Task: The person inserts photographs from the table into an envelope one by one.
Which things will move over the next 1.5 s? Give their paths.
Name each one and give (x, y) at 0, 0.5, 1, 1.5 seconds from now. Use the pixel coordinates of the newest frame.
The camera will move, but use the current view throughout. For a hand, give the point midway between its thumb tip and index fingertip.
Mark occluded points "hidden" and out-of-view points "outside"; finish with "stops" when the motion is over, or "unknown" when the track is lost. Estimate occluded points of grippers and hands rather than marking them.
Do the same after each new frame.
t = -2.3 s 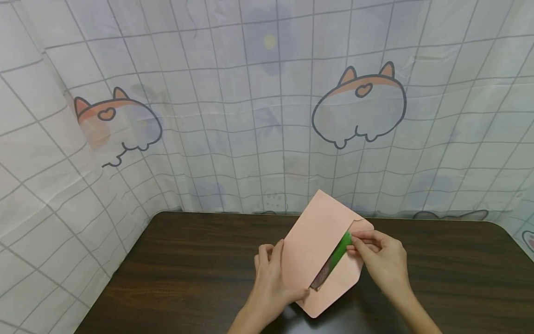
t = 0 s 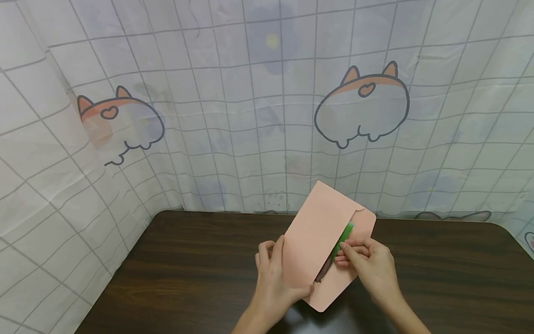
green and brown photograph: (335, 251) (333, 249) (333, 250) (329, 261)

